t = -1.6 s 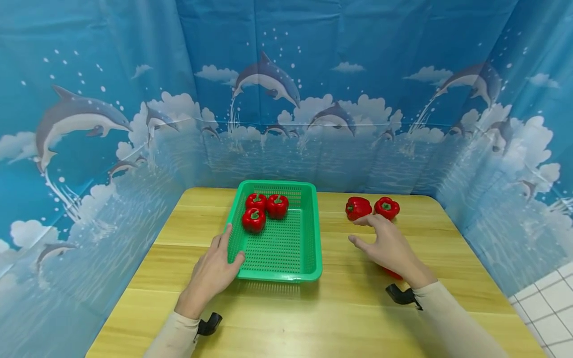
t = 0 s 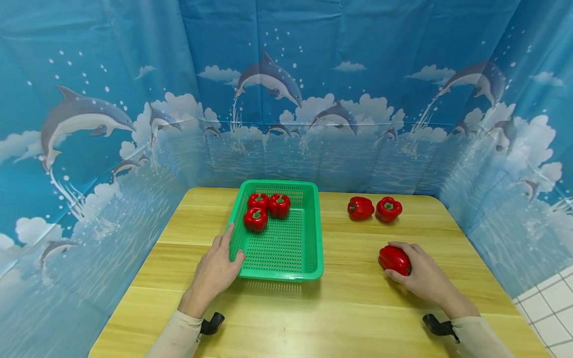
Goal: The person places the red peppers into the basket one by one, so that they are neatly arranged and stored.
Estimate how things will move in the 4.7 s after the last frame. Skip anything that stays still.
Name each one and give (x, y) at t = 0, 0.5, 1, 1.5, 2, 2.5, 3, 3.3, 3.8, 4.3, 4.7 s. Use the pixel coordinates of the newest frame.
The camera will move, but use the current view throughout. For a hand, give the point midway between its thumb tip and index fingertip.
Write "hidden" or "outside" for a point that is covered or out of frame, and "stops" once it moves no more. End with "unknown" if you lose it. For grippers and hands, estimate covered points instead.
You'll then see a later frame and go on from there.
long red bell pepper: (395, 261) (394, 260) (394, 259) (394, 258) (390, 256) (378, 252) (367, 246) (359, 242) (344, 229) (322, 219) (298, 214)
right hand: (395, 259) (395, 258) (395, 256) (394, 256) (390, 253) (381, 250) (370, 244) (363, 240) (351, 229) (330, 220) (305, 215)

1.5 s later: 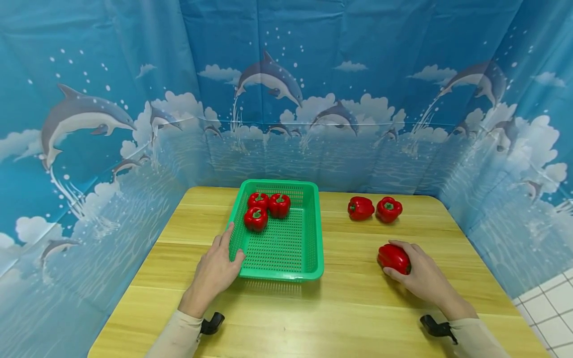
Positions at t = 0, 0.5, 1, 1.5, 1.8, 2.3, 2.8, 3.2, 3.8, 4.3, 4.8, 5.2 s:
long red bell pepper: (394, 259) (390, 256) (379, 252) (367, 247) (359, 243) (345, 229) (322, 219) (299, 214) (274, 218) (262, 227) (257, 232) (251, 235)
right hand: (395, 256) (390, 254) (381, 250) (371, 244) (363, 241) (351, 229) (330, 220) (306, 215) (280, 219) (268, 228) (263, 233) (262, 234)

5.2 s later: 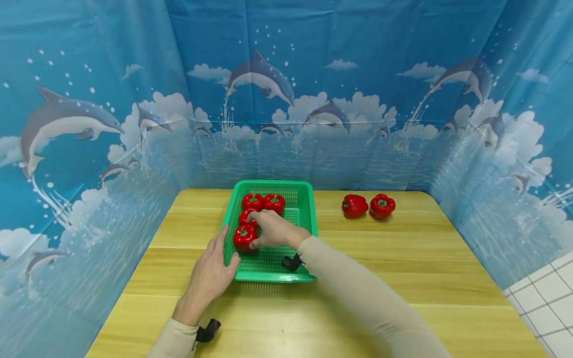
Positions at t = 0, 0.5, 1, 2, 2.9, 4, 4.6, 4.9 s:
right hand: (257, 235) (256, 234) (258, 236) (274, 221) (310, 206) (352, 204) (351, 208) (351, 209)

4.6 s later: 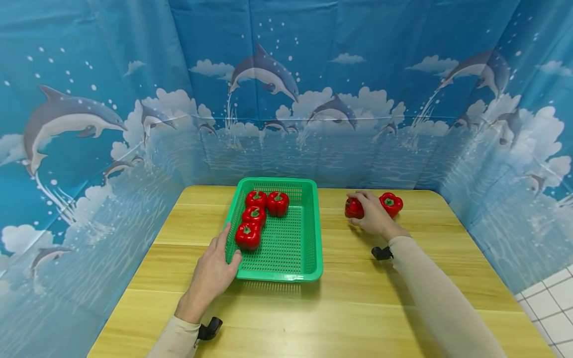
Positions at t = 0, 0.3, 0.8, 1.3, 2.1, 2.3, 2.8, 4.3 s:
red bell pepper: (355, 207) (353, 210) (353, 211) (352, 211) (351, 211) (350, 211) (348, 212) (335, 205)
right hand: (357, 207) (356, 208) (356, 210) (356, 209) (356, 209) (356, 209) (354, 210) (340, 203)

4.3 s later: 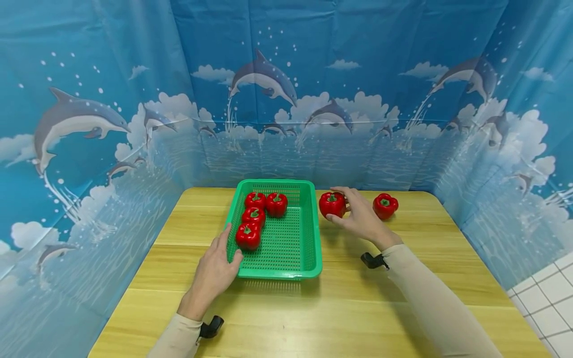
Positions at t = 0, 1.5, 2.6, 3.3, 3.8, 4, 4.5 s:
red bell pepper: (332, 205) (297, 200) (279, 207) (276, 215) (276, 219) stops
right hand: (337, 203) (303, 200) (284, 207) (283, 216) stops

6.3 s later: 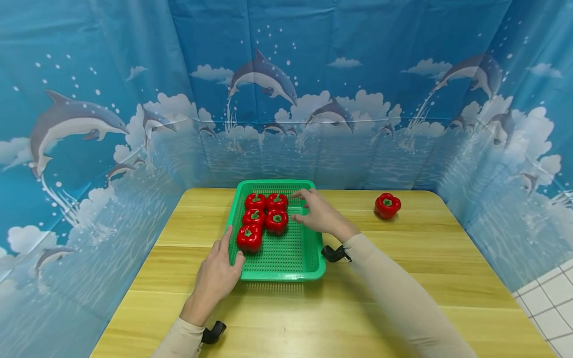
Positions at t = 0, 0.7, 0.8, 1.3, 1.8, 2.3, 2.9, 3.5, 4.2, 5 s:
right hand: (299, 207) (321, 199) (326, 199) (349, 197) (367, 196) (383, 197) (390, 200) (391, 202) (391, 202) (384, 203)

